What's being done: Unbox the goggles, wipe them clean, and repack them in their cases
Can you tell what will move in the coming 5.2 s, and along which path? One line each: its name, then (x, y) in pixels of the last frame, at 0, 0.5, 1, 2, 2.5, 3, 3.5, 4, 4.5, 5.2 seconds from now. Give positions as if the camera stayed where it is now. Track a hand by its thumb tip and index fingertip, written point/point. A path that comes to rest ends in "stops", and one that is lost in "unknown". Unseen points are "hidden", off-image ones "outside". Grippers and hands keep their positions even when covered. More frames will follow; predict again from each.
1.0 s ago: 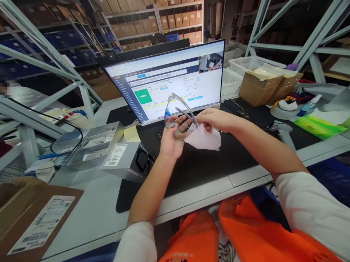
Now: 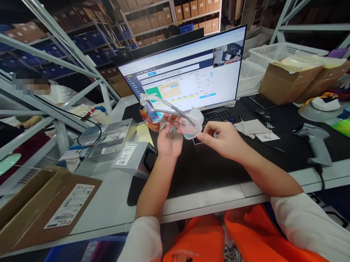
clear-framed mirrored goggles: (167, 119) (200, 136) (200, 136) (209, 132) (220, 146) (212, 130) (203, 133) (203, 131) (203, 129) (219, 114)
pale drawstring cloth pouch: (192, 123) (195, 126) (205, 129) (187, 121) (210, 146) (214, 134) (191, 146) (200, 136) (217, 137) (248, 125)
left hand: (169, 120)/(172, 116) (192, 135)/(185, 129) (196, 138)/(189, 129) (199, 135)/(194, 132) (212, 145)/(211, 128) (205, 140)/(209, 136) (190, 135)/(190, 138) (182, 127)/(186, 129) (199, 128)/(200, 123) (204, 102)/(211, 105)
right hand: (196, 135)/(206, 140) (196, 136)/(202, 145) (207, 132)/(214, 141) (195, 132)/(199, 142) (212, 147)/(218, 145) (210, 122)/(212, 126) (198, 128)/(208, 134) (208, 133)/(198, 124) (209, 125)/(208, 131) (240, 107)/(230, 119)

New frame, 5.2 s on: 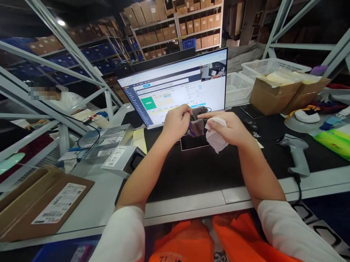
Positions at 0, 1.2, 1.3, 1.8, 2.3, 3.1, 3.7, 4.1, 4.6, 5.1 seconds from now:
clear-framed mirrored goggles: (196, 124) (185, 157) (180, 152) (178, 153) hidden hidden hidden hidden hidden hidden
pale drawstring cloth pouch: (217, 135) (199, 137) (194, 142) (185, 140) (181, 146) (177, 158) (179, 150) (178, 153) (172, 153) (181, 162)
left hand: (185, 114)/(191, 116) (183, 159)/(189, 139) (183, 157)/(187, 137) (173, 152)/(177, 131) (171, 143)/(171, 128) (174, 148)/(181, 137) (173, 141)/(177, 146) (179, 148)/(175, 149) (164, 144)/(167, 148) (172, 149)/(172, 143)
right hand: (207, 119)/(204, 129) (211, 127)/(199, 136) (200, 139)/(190, 145) (189, 130)/(185, 139) (189, 135)/(191, 139) (172, 152)/(180, 158) (175, 146)/(184, 150) (176, 155)/(183, 156) (179, 153)/(179, 153) (175, 147)/(174, 141)

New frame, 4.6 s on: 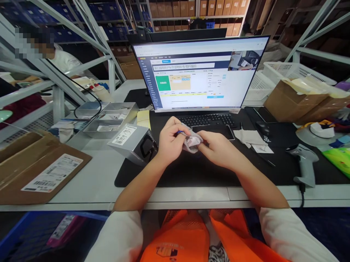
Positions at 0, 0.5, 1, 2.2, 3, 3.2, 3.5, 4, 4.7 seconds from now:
pale drawstring cloth pouch: (192, 143) (200, 153) (203, 146) (182, 152) (259, 124) (256, 123) (254, 124) (249, 127) (224, 166)
black zippered goggle case: (220, 131) (220, 131) (220, 131) (220, 131) (220, 131) (220, 129) (216, 116) (218, 163) (218, 174)
open silver box base: (227, 135) (227, 135) (227, 135) (227, 135) (220, 137) (214, 140) (208, 137) stops
left hand: (185, 131)/(188, 135) (188, 138)/(190, 131) (193, 129)/(190, 138) (184, 135)/(184, 148) (217, 139)/(210, 137) (216, 133)/(211, 133) (213, 114)/(212, 111) (218, 176)/(213, 178) (204, 176)/(208, 162)
right hand: (199, 143)/(198, 144) (201, 136)/(197, 130) (228, 120)/(227, 116) (180, 158)/(180, 144) (273, 126)/(263, 131) (271, 126)/(263, 131) (272, 126)/(263, 131) (269, 128)/(262, 130) (240, 174)/(236, 165)

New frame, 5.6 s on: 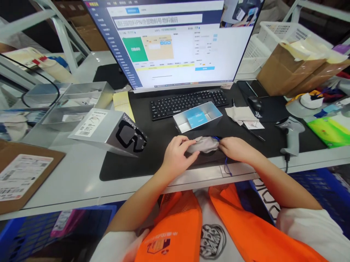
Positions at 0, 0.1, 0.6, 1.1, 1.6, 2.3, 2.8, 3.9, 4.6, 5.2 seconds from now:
pale drawstring cloth pouch: (204, 145) (203, 143) (207, 146) (223, 148) (217, 148) (207, 149) hidden hidden hidden hidden
black zippered goggle case: (205, 154) (205, 153) (208, 153) (219, 152) (209, 154) (209, 155) (197, 148) (194, 160) (191, 162) (192, 154)
left hand: (196, 150)/(195, 142) (194, 149)/(192, 144) (199, 152)/(199, 146) (221, 165)/(217, 153) (207, 164)/(215, 135) (199, 156)/(199, 152) (196, 161)/(191, 134) (191, 153)/(187, 164) (188, 162)/(185, 159) (193, 165)/(193, 146)
right hand: (219, 144)/(220, 149) (217, 142)/(216, 146) (224, 144)/(217, 143) (225, 153)/(218, 146) (213, 151)/(215, 157) (216, 163)/(213, 144) (204, 160)/(198, 132) (197, 165)/(184, 143) (186, 155)/(189, 159) (193, 133)/(195, 140)

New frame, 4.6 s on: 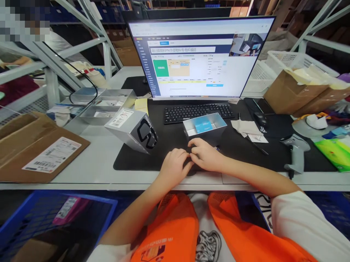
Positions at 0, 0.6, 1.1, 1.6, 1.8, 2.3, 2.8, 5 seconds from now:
black zippered goggle case: (194, 162) (196, 152) (201, 152) (215, 125) (217, 99) (202, 107) (207, 114) (200, 118)
open silver box base: (205, 126) (205, 126) (205, 126) (205, 126) (205, 126) (205, 126) (208, 128) (191, 121)
silver box lid with goggles picture: (132, 130) (132, 130) (132, 130) (132, 130) (132, 130) (132, 130) (132, 130) (144, 116)
left hand: (191, 162)/(189, 159) (195, 162)/(197, 145) (196, 162)/(197, 151) unknown
right hand: (190, 154)/(192, 159) (198, 134)/(199, 141) (203, 133)/(203, 139) (231, 101)/(214, 117) (238, 90)/(230, 93) (227, 93)/(222, 99) (222, 100)/(217, 104) (198, 132)/(196, 109)

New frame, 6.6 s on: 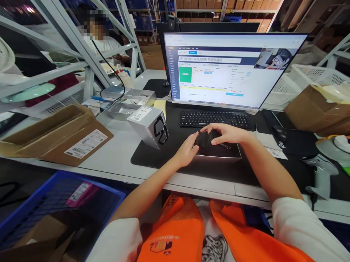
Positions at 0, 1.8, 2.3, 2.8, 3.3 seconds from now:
black zippered goggle case: (215, 144) (214, 150) (224, 152) (232, 146) (233, 143)
open silver box base: (217, 154) (213, 159) (221, 160) (229, 152) (232, 148)
silver box lid with goggles picture: (148, 126) (148, 126) (148, 126) (177, 116) (184, 121)
left hand: (198, 148)/(198, 133) (204, 146)/(202, 130) (158, 135)/(124, 122) (167, 116)/(168, 115) (177, 122)/(170, 118)
right hand: (212, 145)/(210, 137) (223, 149)/(217, 139) (222, 143)/(231, 147) (241, 137)/(243, 136) (254, 151)/(252, 151)

